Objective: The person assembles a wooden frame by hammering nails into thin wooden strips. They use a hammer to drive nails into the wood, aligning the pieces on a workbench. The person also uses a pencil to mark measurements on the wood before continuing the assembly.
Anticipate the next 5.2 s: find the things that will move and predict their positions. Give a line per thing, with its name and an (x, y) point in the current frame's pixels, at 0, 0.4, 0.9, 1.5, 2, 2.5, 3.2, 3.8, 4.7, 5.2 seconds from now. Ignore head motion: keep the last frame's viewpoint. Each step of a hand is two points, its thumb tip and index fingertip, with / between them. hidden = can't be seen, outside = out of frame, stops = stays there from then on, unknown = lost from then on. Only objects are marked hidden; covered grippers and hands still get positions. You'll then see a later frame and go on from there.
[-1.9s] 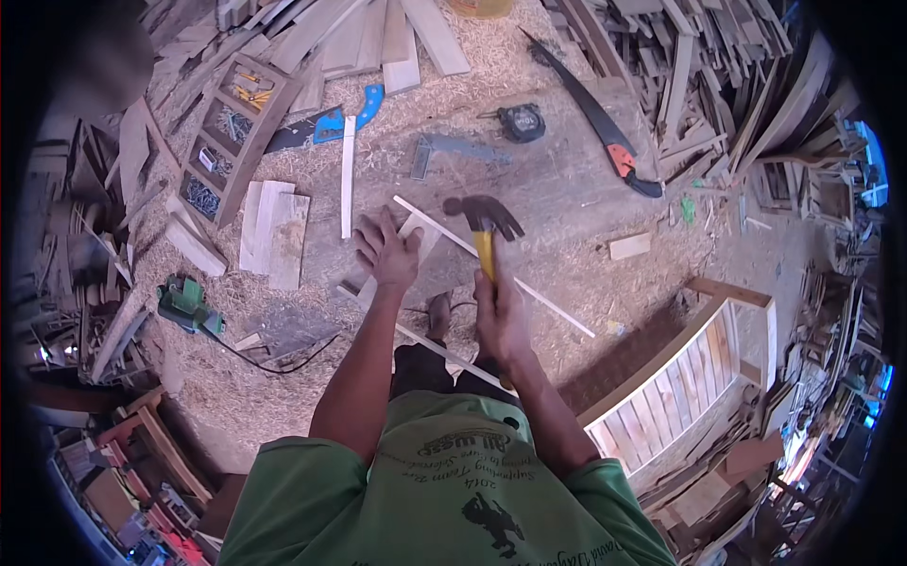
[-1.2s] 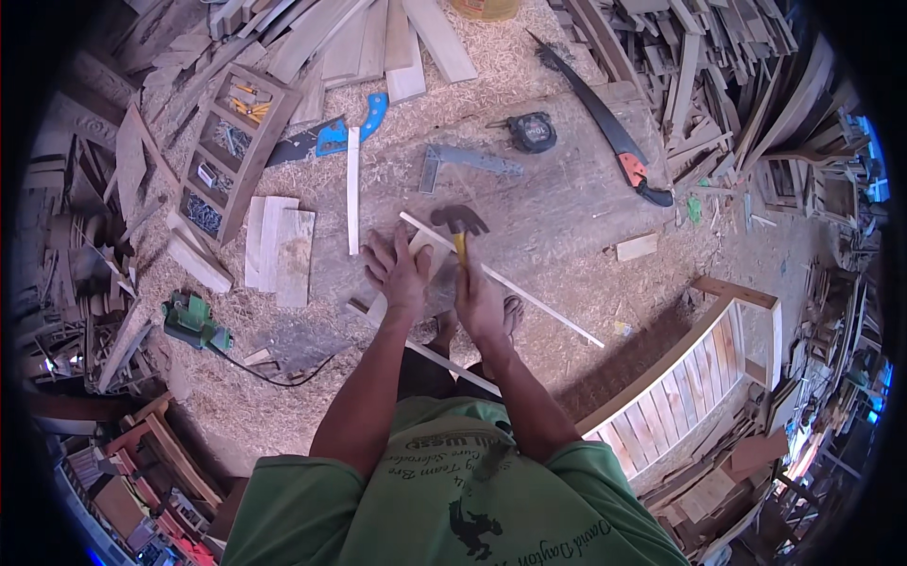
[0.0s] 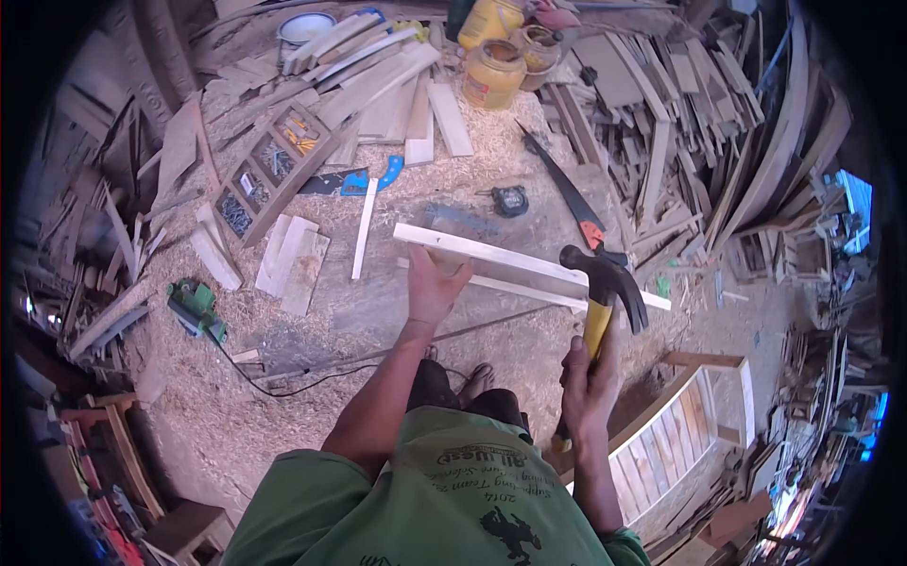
claw hammer with yellow and black handle: (597, 325) (518, 283) (552, 225) (524, 286) (473, 282) (509, 268) (516, 284) (491, 260) (505, 286) (487, 281)
wooden frame of two long strips and a crosspiece: (503, 273) (492, 279) (493, 277) (491, 275) (495, 277) (504, 284) (504, 284) (504, 284) (528, 278) (524, 278)
left hand: (470, 265)/(433, 242) (461, 279)/(426, 263) (464, 277)/(422, 260) (466, 275)/(422, 256) (468, 276)/(428, 258) (414, 283)/(396, 253) (231, 219)/(231, 219) (415, 248)/(414, 246) (448, 255)/(453, 252) (447, 260)/(453, 253)
right hand: (577, 344)/(608, 309) (506, 314)/(512, 263) (510, 275)/(534, 206) (494, 305)/(501, 270) (486, 312)/(478, 274) (493, 277)/(499, 284) (498, 289)/(505, 293) (480, 267)/(492, 266) (499, 318)/(520, 266) (497, 317)/(502, 265)

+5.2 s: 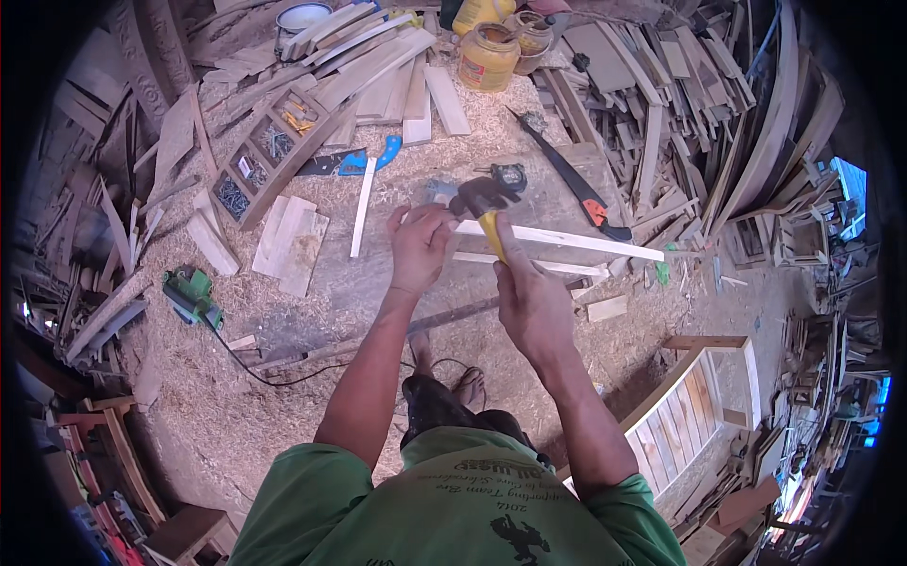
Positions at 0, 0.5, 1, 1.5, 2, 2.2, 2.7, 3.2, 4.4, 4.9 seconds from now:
claw hammer with yellow and black handle: (493, 233) (517, 251) (518, 250) (676, 178) (657, 187) (506, 245) (508, 242) (506, 236) (493, 307) (410, 292)
wooden frame of two long strips and a crosspiece: (527, 246) (530, 245) (531, 246) (510, 244) (512, 240) (530, 242) (529, 239) (530, 241) (504, 205) (483, 193)
left hand: (450, 224)/(455, 217) (457, 231)/(457, 212) (454, 233)/(448, 213) (455, 238)/(448, 222) (456, 236)/(451, 217) (462, 233)/(453, 194) (454, 222)/(439, 175) (460, 233)/(441, 185) (461, 199)/(470, 179) (451, 178)/(455, 167)
right hand: (505, 272)/(508, 215) (519, 283)/(535, 229) (519, 279)/(537, 229) (624, 211)/(703, 146) (579, 223)/(654, 158) (511, 276)/(516, 226) (513, 264)/(518, 211) (512, 268)/(518, 216) (496, 325)/(495, 293) (416, 297)/(409, 278)

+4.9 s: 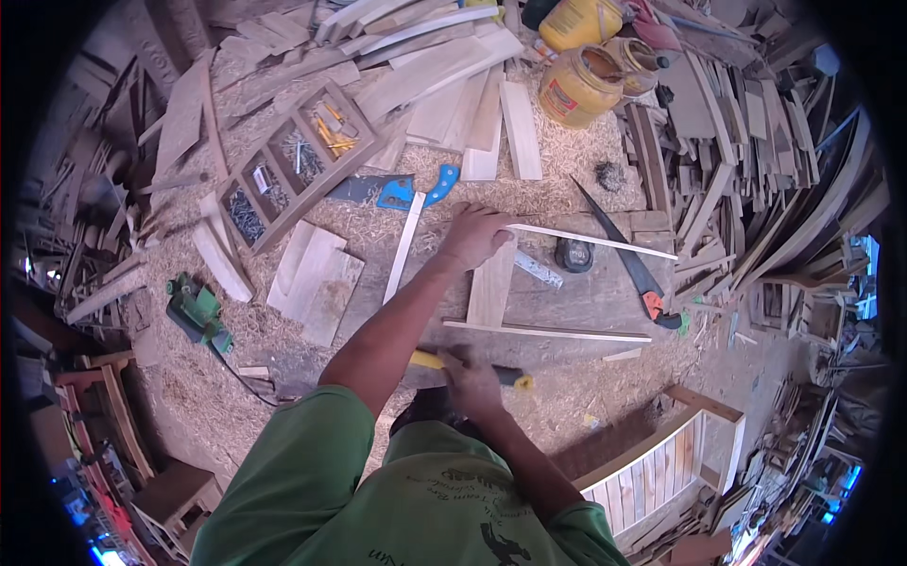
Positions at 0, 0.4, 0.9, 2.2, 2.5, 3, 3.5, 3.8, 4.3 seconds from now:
wooden frame of two long strips and a crosspiece: (546, 283) (534, 273) (534, 273) (534, 273) (534, 273) (534, 273) (520, 273) (504, 273) (498, 272)
short thin wooden strip: (404, 246) (408, 229) (464, 274) (548, 247) (542, 248) (539, 245) (539, 247) (526, 245) (520, 243)
yellow pencil: hidden hidden hidden (589, 244) (551, 231) (537, 227) (535, 225) (519, 225) (515, 227)
left hand: (508, 238)/(514, 223) (419, 229)/(403, 218) (465, 257)/(458, 261) (522, 242)/(522, 246) (521, 239)/(523, 245) (522, 236)/(526, 241) (517, 239)/(522, 240) (502, 236)/(508, 240) (502, 234)/(509, 240)
right hand: (448, 369)/(443, 348) (779, 422)/(807, 353) (841, 364)/(834, 331) (573, 231)/(572, 232) (546, 226)/(542, 230) (535, 226)/(531, 229) (532, 224)/(528, 228) (516, 226)/(512, 227) (512, 228)/(507, 228)

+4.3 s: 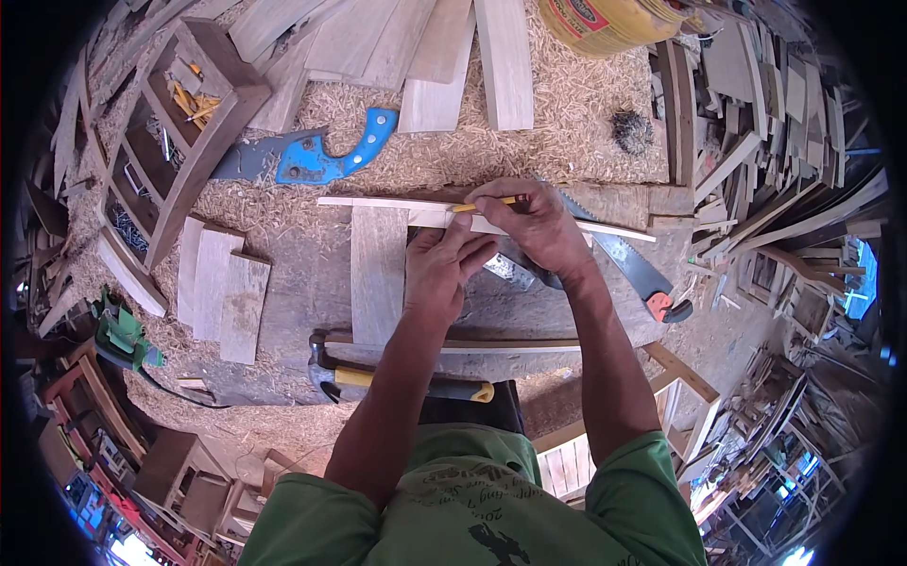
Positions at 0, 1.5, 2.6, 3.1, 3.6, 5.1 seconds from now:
short thin wooden strip: (490, 225) (463, 344) (480, 337) (482, 338) (405, 304) (164, 334)
yellow pencil: (485, 204) (506, 312) (456, 355) (455, 352) (531, 451) hidden
small rectangular wooden board: (211, 283) (211, 283) (211, 283) (211, 283) (211, 283) (214, 263)
left hand: (463, 212)/(475, 215) (413, 323)/(418, 314) (419, 310)/(415, 312) (419, 312)/(414, 313) (340, 334)/(347, 326) (230, 280)/(202, 270)
right hand: (479, 207)/(471, 204) (512, 340)/(490, 324) (453, 357)/(448, 343) (454, 357)/(451, 342) (523, 460)/(517, 431) unknown

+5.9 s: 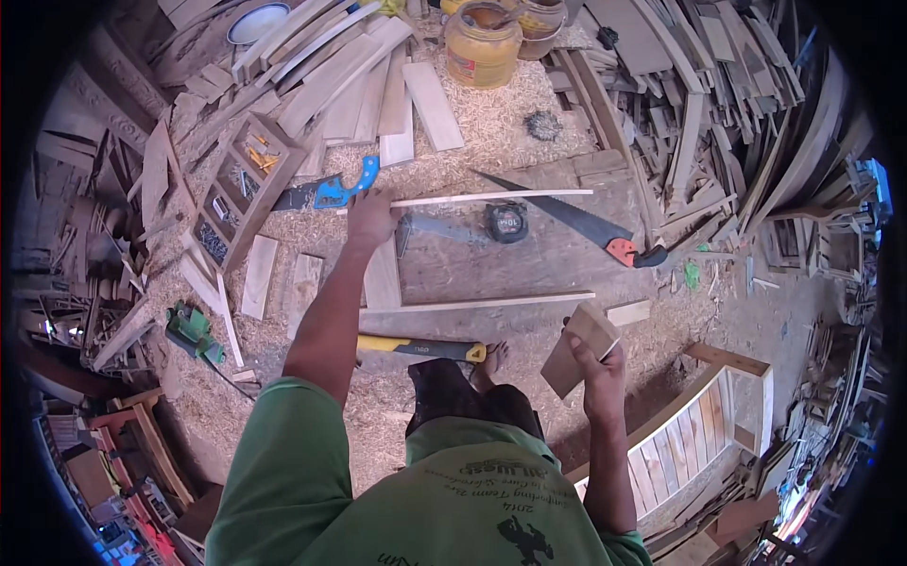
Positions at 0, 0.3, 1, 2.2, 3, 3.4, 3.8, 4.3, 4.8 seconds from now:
claw hammer with yellow and black handle: (397, 345) (397, 345) (397, 345) (397, 345) (397, 345) (397, 345) (397, 345) (409, 345) (505, 393)
wooden frame of two long strips and a crosspiece: (453, 252) (487, 257) (502, 260) (506, 263) (506, 259) (503, 259) (504, 253) stops
small rectangular wooden board: (578, 350) (556, 341) (494, 287) (490, 273) (483, 262) (487, 273) stops
left hand: (398, 211)/(389, 198) (416, 229)/(406, 208) (444, 259)/(436, 236) (465, 273)/(462, 254) (464, 269)/(456, 253) (465, 267)/(458, 250) (468, 263)/(465, 244) stops
right hand: (574, 337)/(575, 320) (543, 342)/(543, 314) (487, 292)/(480, 268) (485, 275)/(489, 253) (468, 289)/(467, 279) (452, 320)/(461, 301) (504, 263)/(506, 242) (432, 358)/(425, 334) (503, 402)/(511, 387)

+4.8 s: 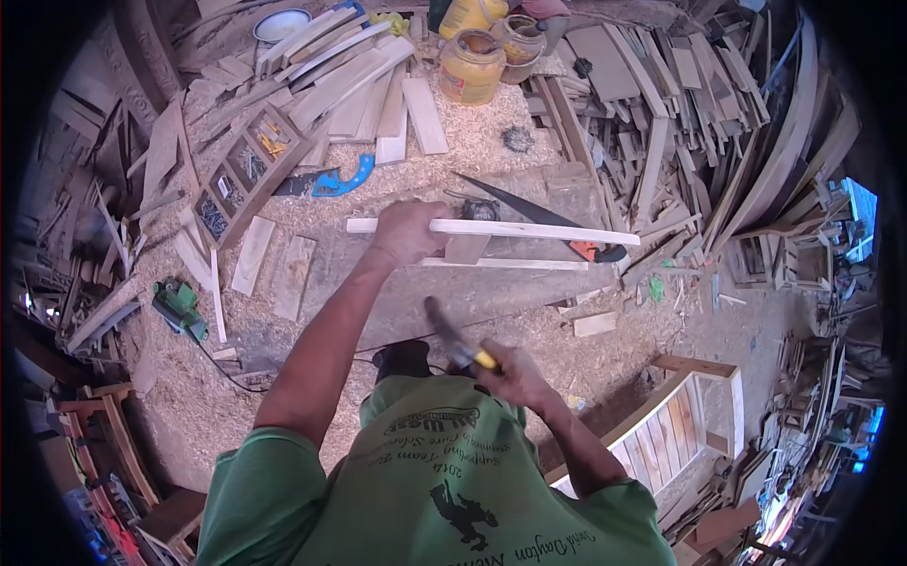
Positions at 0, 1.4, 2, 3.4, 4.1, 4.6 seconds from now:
claw hammer with yellow and black handle: (479, 357) (502, 237) (502, 232) (514, 248) (509, 263) (481, 267)
left hand: (450, 242)/(444, 227) (224, 226)/(216, 220) (203, 218)/(203, 214) (448, 224)/(452, 223) (453, 232)/(458, 227) (455, 237)/(460, 231)
right hand: (476, 371)/(484, 359) (511, 241)/(520, 232) (501, 236)/(512, 229) (491, 228)/(503, 222) (501, 255)/(523, 220) (502, 273)/(512, 220)

